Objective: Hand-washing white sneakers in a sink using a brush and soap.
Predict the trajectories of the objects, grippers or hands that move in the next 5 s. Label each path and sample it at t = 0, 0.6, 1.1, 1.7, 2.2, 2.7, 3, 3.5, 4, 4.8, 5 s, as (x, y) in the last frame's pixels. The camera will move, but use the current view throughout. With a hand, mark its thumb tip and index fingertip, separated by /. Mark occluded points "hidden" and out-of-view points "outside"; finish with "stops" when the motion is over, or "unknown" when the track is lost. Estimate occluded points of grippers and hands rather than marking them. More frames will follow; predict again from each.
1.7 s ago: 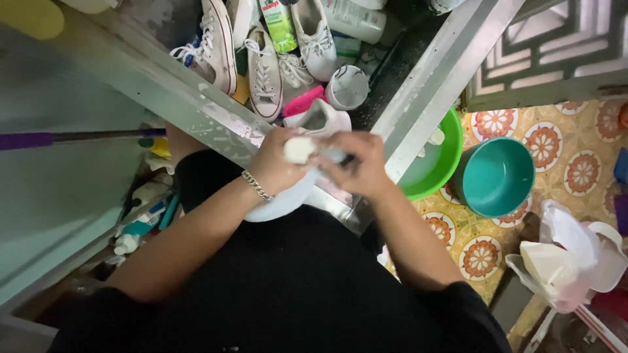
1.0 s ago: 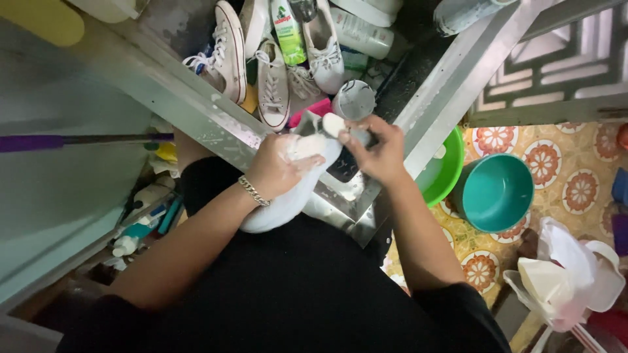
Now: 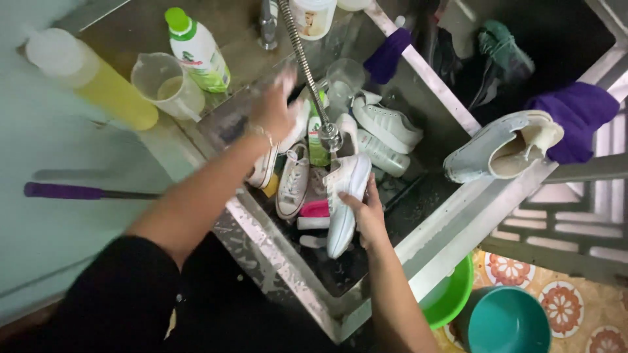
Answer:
white lace-up sneaker with pale blue tint: (345, 201) (346, 189) (331, 172) (328, 168) (310, 147) (311, 152) (297, 148) (321, 158) (345, 168) (345, 160) (347, 161)
left hand: (301, 101)/(295, 75) (300, 62)/(290, 50) (326, 146)/(325, 144) (327, 131)/(323, 134) (310, 120)/(292, 127) (312, 148)/(300, 147) (313, 141)/(304, 145) (330, 142)/(316, 144) (347, 151)/(337, 143) (326, 150)/(322, 154) (324, 157)/(324, 162)
right hand: (341, 191)/(372, 175) (342, 179)/(365, 156) (325, 166)/(352, 144) (348, 143)/(345, 148) (340, 151)/(339, 140) (343, 134)/(332, 150) (345, 134)/(327, 150) (332, 153)/(329, 162) (352, 136)/(340, 152) (355, 174)/(363, 137) (346, 171)/(371, 143)

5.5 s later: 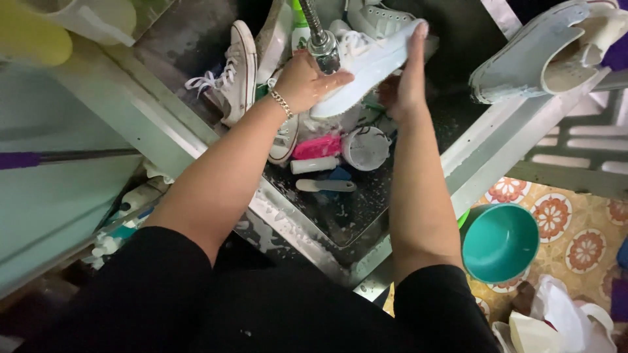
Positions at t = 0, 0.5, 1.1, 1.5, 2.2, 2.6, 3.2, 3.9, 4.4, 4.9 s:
white lace-up sneaker with pale blue tint: (365, 67) (353, 57) (346, 69) (344, 66) (364, 68) (353, 70) (359, 61) (373, 78) (329, 123) (317, 120)
left hand: (354, 78)/(312, 93) (350, 65)/(338, 62) (333, 66)/(328, 78) (321, 70)/(323, 77) (361, 79)/(342, 68) (358, 62)/(337, 65) (334, 70)/(334, 73) (316, 66)/(314, 57) (327, 62)/(336, 64) (313, 65)/(317, 74)
right hand: (416, 33)/(381, 45) (347, 51)/(387, 42) (337, 62)/(377, 51) (337, 65)/(376, 54) (359, 56)/(393, 52) (352, 52)/(378, 54) (342, 54)/(393, 48) (355, 93)/(403, 57) (339, 82)/(319, 95) (294, 115)/(305, 106)

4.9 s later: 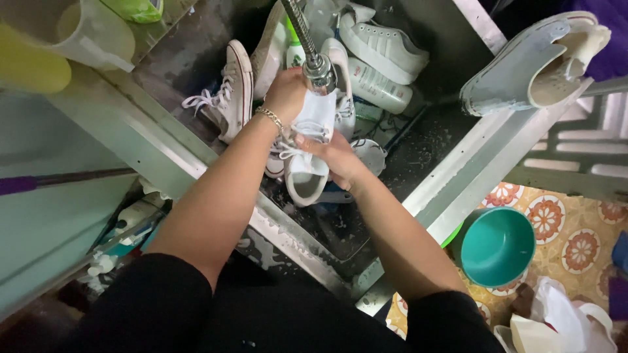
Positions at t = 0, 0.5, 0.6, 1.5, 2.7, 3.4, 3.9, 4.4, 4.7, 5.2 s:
white lace-up sneaker with pale blue tint: (312, 137) (315, 129) (316, 126) (323, 102) (323, 83) (367, 57) (358, 128) (355, 65) (363, 68) (369, 72)
left hand: (306, 84)/(310, 93) (312, 64)/(322, 72) (312, 62)/(323, 68) (302, 77)/(321, 60) (315, 95)/(310, 82) (330, 111)/(319, 90) (343, 96)/(344, 107) (310, 97)/(311, 95) (310, 87)/(313, 93) (303, 94)/(316, 95)
right hand: (289, 135)/(300, 123) (305, 116)/(302, 111) (308, 110)/(305, 107) (321, 95)/(336, 98) (319, 85)/(317, 71) (366, 53)/(364, 52) (367, 122)/(384, 95) (337, 69)/(366, 65) (334, 73)/(366, 67) (345, 71)/(374, 67)

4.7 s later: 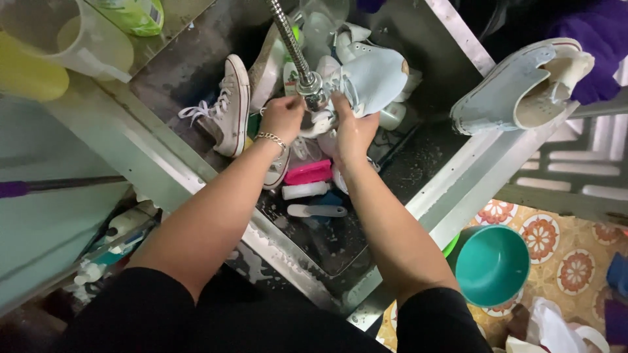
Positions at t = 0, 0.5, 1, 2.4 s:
white lace-up sneaker with pale blue tint: (358, 88) (364, 92) (373, 92) (501, 285)
left hand: (307, 105)/(310, 110) (300, 111)/(313, 113) (321, 127)/(315, 103) (385, 180)/(389, 167)
right hand: (330, 92)/(361, 87) (341, 91)/(369, 87) (353, 87)/(386, 90) (473, 295)/(495, 304)

